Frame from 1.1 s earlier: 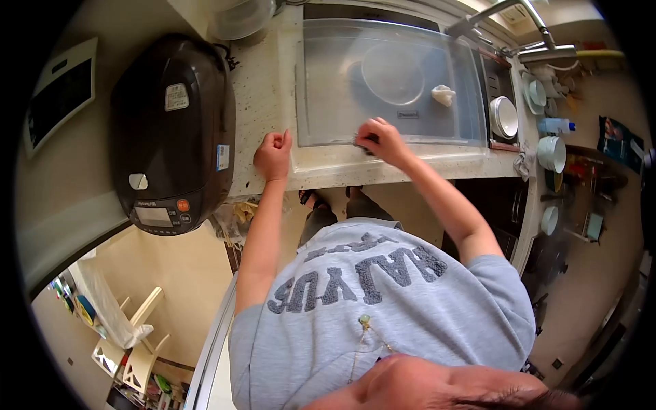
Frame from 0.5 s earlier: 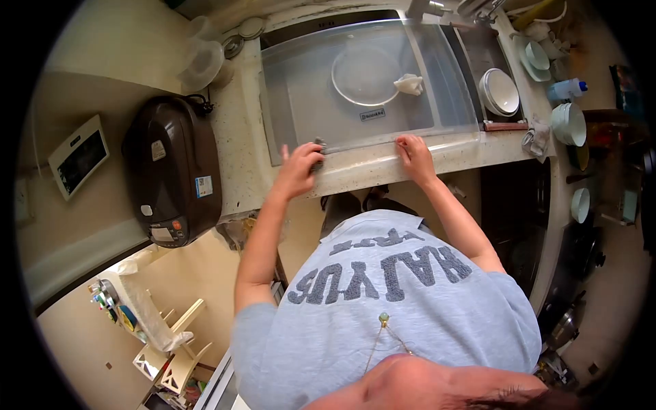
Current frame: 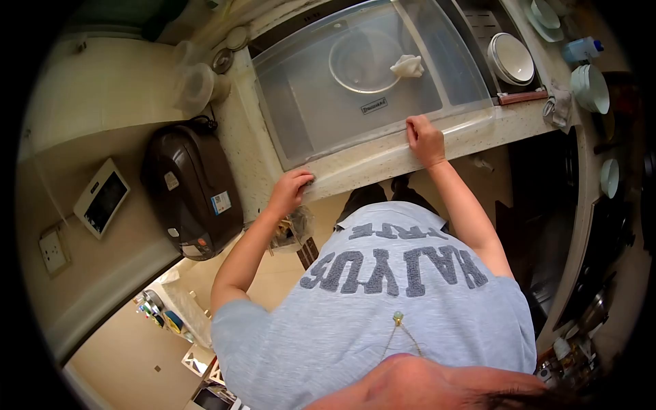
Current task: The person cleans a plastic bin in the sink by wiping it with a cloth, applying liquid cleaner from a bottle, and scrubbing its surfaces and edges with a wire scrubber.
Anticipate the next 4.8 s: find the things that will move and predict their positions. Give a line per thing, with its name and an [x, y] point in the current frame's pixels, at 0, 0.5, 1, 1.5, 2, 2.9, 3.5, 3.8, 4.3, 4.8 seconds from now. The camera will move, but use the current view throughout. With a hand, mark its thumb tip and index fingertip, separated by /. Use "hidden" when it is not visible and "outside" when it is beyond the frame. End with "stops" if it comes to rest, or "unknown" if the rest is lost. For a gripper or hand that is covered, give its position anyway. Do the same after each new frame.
metal wire scrubber: [306, 182] [319, 176] [349, 157] [369, 148] [393, 141] [411, 134] [455, 117] [440, 122] [446, 124] [461, 115]
left hand: [307, 184]/[314, 175] [321, 178]/[329, 176] [351, 163]/[357, 162] [363, 154]/[375, 144] [391, 146]/[401, 145] [410, 141]/[415, 141] [451, 127]/[454, 127] [440, 132]/[445, 132] [448, 132]/[448, 133] [463, 124]/[471, 120]
right hand: [409, 125]/[409, 122] [409, 123]/[410, 120] [410, 123]/[412, 118] [470, 105]/[479, 97] [473, 108]/[476, 98] unknown

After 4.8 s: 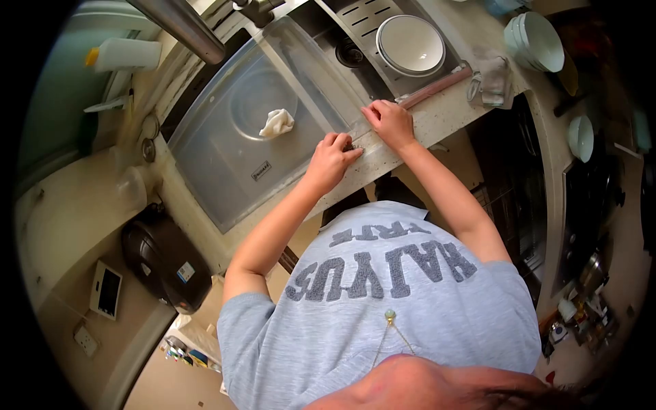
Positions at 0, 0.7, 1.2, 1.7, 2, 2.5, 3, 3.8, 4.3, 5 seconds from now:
metal wire scrubber: [347, 148] [367, 144] [353, 154] [336, 164] [327, 170] [366, 139] [364, 136] [359, 134] [363, 139] [370, 145]
left hand: [351, 156]/[361, 148] [368, 158]/[377, 152] [356, 164]/[366, 159] [344, 173]/[353, 169] [336, 177]/[343, 173] [370, 149]/[377, 144] [367, 149]/[373, 144] [362, 143]/[367, 136] [363, 149]/[369, 140] [369, 158]/[379, 151]
right hand: [367, 110]/[372, 112] [352, 112]/[364, 113] [353, 110]/[364, 110] [353, 110]/[363, 111] [353, 110]/[363, 111] [352, 104]/[366, 110] [361, 99]/[366, 107] stops

